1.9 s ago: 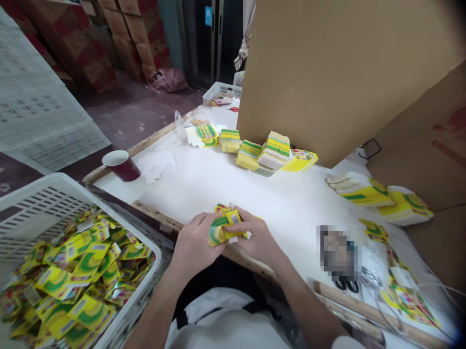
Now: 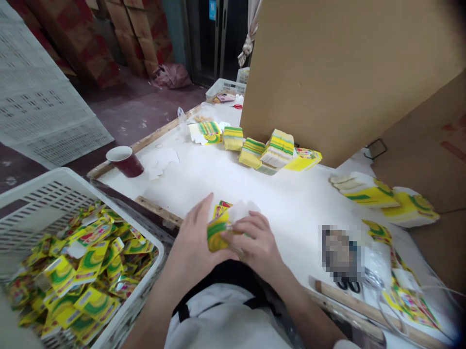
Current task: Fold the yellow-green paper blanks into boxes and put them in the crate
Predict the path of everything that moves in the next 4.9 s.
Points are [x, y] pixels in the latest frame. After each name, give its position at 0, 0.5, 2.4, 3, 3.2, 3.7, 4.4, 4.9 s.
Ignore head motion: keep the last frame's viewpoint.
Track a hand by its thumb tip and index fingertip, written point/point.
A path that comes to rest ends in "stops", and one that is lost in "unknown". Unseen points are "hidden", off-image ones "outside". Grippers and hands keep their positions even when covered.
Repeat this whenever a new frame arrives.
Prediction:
yellow-green paper box: [221, 231] [232, 241] [110, 239] stops
yellow-green paper box: [222, 207] [222, 207] [235, 221] [235, 223] [234, 223] [218, 230] [215, 242] [221, 220]
left hand: [225, 244]/[213, 202] [233, 251]/[231, 220] [136, 236]/[125, 227] [219, 234]/[219, 216] [216, 234]/[217, 218] [204, 226]/[216, 212] [219, 232]/[204, 220] [211, 222]/[198, 205]
right hand: [237, 235]/[224, 235] [242, 227]/[241, 204] [255, 239]/[243, 226] [255, 239]/[246, 228] [253, 239]/[246, 229] [233, 251]/[237, 244] [222, 261]/[221, 249] [244, 229]/[237, 228]

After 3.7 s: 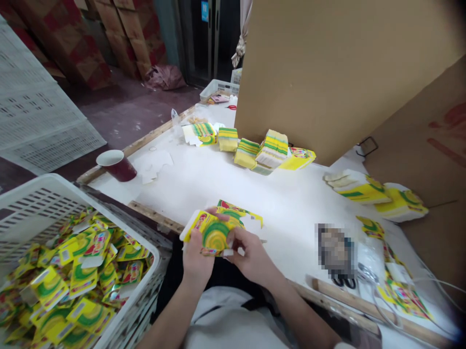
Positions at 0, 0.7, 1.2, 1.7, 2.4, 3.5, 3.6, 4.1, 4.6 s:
yellow-green paper box: [211, 234] [207, 246] [214, 223] [222, 234] [221, 222] [230, 230] [230, 230] [231, 232] [233, 238]
left hand: [197, 229]/[211, 214] [213, 234]/[198, 223] [206, 225]/[192, 208] [235, 259]/[227, 225] [228, 232]/[216, 215] [241, 240]/[228, 210] [241, 242]/[228, 211] [243, 252]/[231, 212] [245, 257]/[242, 232]
right hand: [229, 253]/[232, 246] [218, 264]/[216, 252] [240, 230]/[232, 230] [232, 237]/[223, 237] [241, 239]/[235, 224] [242, 224]/[235, 221] [242, 225]/[235, 223] [245, 240]/[238, 207] [243, 242]/[243, 227]

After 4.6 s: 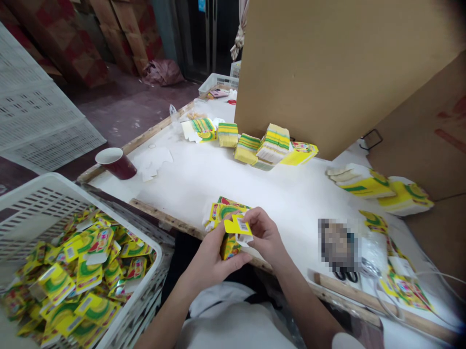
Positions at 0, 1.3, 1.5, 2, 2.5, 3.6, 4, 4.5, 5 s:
yellow-green paper box: [234, 236] [228, 226] [228, 226] [232, 230] [234, 233] [228, 233] [227, 237] [226, 231] [221, 234]
left hand: [246, 253]/[243, 228] [237, 236]/[224, 203] [238, 237]/[226, 204] [239, 244]/[234, 209] [245, 245]/[237, 210] [236, 244]/[223, 219] [231, 246]/[225, 228] [226, 240]/[219, 220] [219, 245]/[216, 222]
right hand: [243, 238]/[244, 223] [243, 228]/[237, 210] [245, 224]/[238, 211] [245, 221]/[244, 217] [242, 232]/[232, 223] [247, 234]/[242, 224] [228, 232]/[225, 215] [230, 235]/[223, 207] [234, 243]/[214, 235]

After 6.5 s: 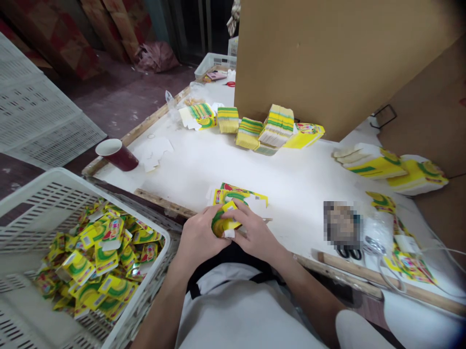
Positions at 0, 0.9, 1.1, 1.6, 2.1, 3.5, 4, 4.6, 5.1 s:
yellow-green paper box: [226, 221] [228, 221] [228, 220] [228, 223] [225, 205] [72, 322] stops
yellow-green paper box: [237, 198] [237, 198] [237, 198] [237, 198] hidden [234, 205] [235, 205] [201, 218] [219, 212]
left hand: [224, 232]/[223, 208] [228, 231]/[227, 208] [228, 231]/[227, 208] [226, 235]/[228, 208] [214, 209]/[206, 198] unknown
right hand: [235, 231]/[221, 219] [234, 233]/[224, 224] [234, 233]/[223, 224] [239, 231]/[227, 229] [243, 215]/[234, 207] [255, 212]/[245, 203] [251, 216]/[247, 204] [216, 245]/[214, 230] [238, 216]/[233, 217]

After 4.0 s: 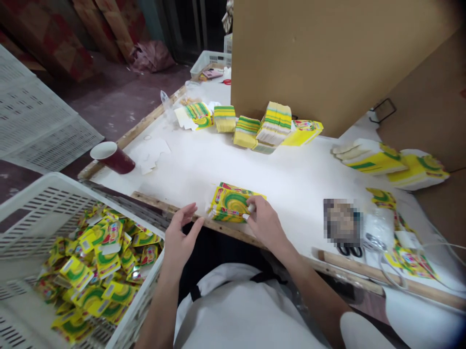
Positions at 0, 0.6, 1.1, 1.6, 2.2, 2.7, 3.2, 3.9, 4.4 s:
yellow-green paper box: [233, 206] [196, 221] [216, 214] [219, 226] [217, 219] [216, 221] [220, 223] [226, 221] [227, 221]
left hand: [202, 218]/[195, 204] [173, 212]/[200, 208] [198, 210]/[198, 204] [231, 241]/[226, 215] [231, 227]/[217, 205] [226, 233]/[215, 202] [229, 233]/[222, 205] [235, 236]/[218, 201] [235, 233]/[220, 202]
right hand: [249, 216]/[245, 204] [214, 248]/[212, 232] [235, 217]/[230, 219] [225, 231]/[213, 238] [228, 222]/[217, 201] [226, 230]/[217, 202] [225, 228]/[221, 201] [226, 225]/[222, 197] unknown

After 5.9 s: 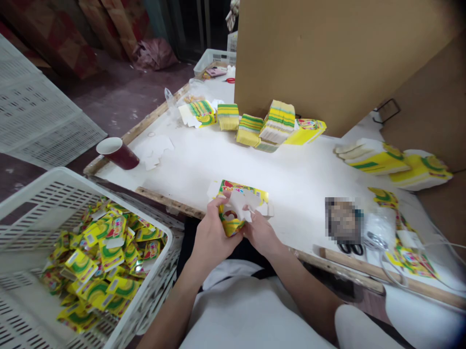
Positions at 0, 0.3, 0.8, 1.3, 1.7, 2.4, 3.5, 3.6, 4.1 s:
yellow-green paper box: [233, 216] [233, 221] [229, 215] [237, 215] [232, 216] [223, 218] [218, 207] [222, 205] [216, 212]
left hand: [237, 228]/[227, 203] [236, 231]/[233, 208] [232, 223]/[223, 200] [235, 225]/[228, 201] [234, 227]/[232, 204] [221, 226]/[221, 205] [217, 217]/[198, 193] [210, 212]/[197, 195] [212, 211]/[204, 201]
right hand: [243, 208]/[227, 196] [233, 211]/[224, 193] [237, 209]/[232, 187] [245, 195]/[235, 192] [235, 212]/[231, 188] [233, 227]/[219, 205] [235, 214]/[225, 204] [236, 212]/[228, 202] [225, 222]/[223, 206]

